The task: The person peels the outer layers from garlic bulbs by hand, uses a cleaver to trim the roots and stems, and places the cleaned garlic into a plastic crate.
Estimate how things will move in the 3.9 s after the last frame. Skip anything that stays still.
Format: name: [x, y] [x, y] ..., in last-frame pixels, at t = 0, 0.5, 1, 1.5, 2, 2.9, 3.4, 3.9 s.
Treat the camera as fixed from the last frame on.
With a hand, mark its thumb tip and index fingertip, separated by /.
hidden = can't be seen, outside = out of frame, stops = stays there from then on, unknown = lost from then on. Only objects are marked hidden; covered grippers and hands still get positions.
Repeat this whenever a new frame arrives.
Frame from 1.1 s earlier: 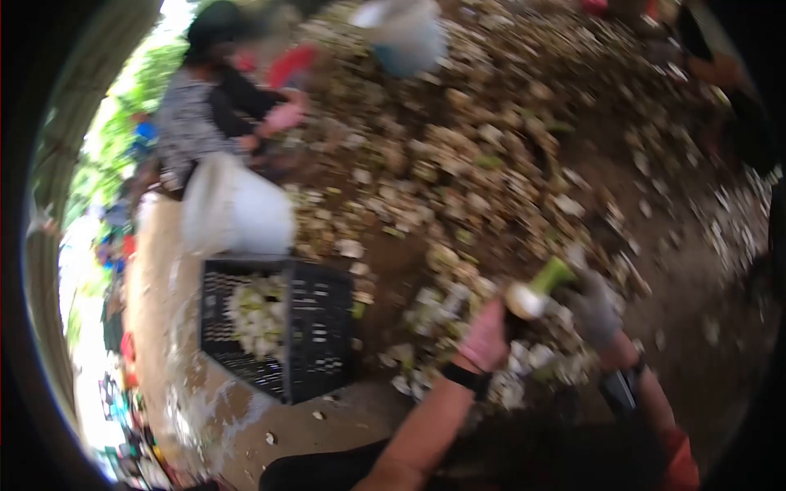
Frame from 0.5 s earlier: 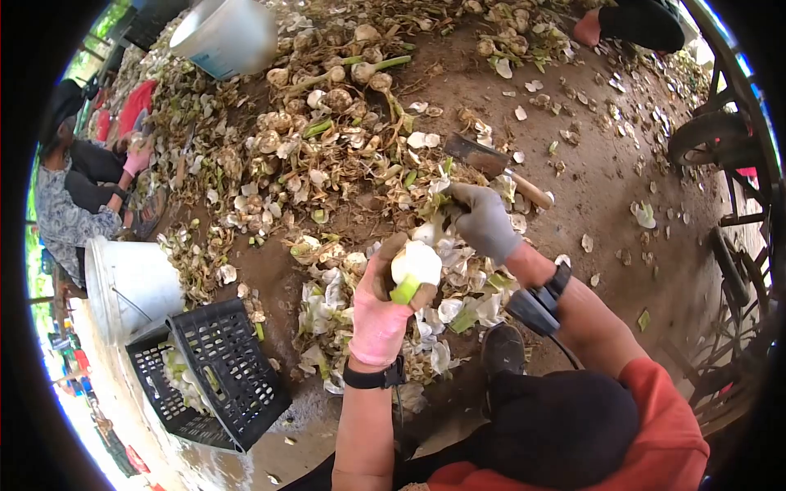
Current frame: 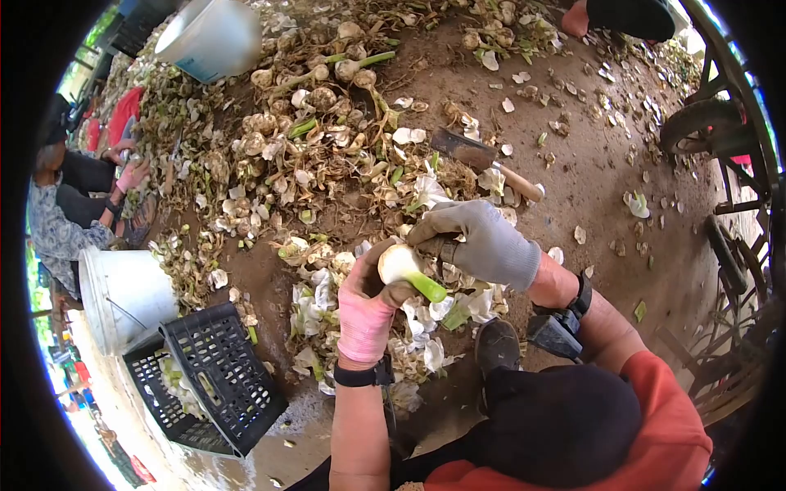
white garlic bulb with green stem: [400, 266] [405, 289] [398, 280] [163, 403] hidden hidden hidden hidden
garlic bulb with papery skin: [319, 255] [319, 255] [319, 255] [315, 253] [353, 278] [393, 261] [393, 256] [387, 269]
left hand: [411, 290]/[391, 243] [372, 278]/[405, 248] [428, 286]/[384, 235] [169, 406]/[158, 379] [378, 291]/[335, 256] [407, 269]/[382, 244] [365, 258]/[384, 241] [361, 274]/[391, 257]
right hand: [424, 251]/[414, 237] [432, 228]/[424, 222] [417, 246]/[410, 240] [328, 255]/[321, 249] [358, 255]/[353, 258] [411, 246]/[404, 238] [411, 241]/[410, 245] [454, 204]/[441, 201]

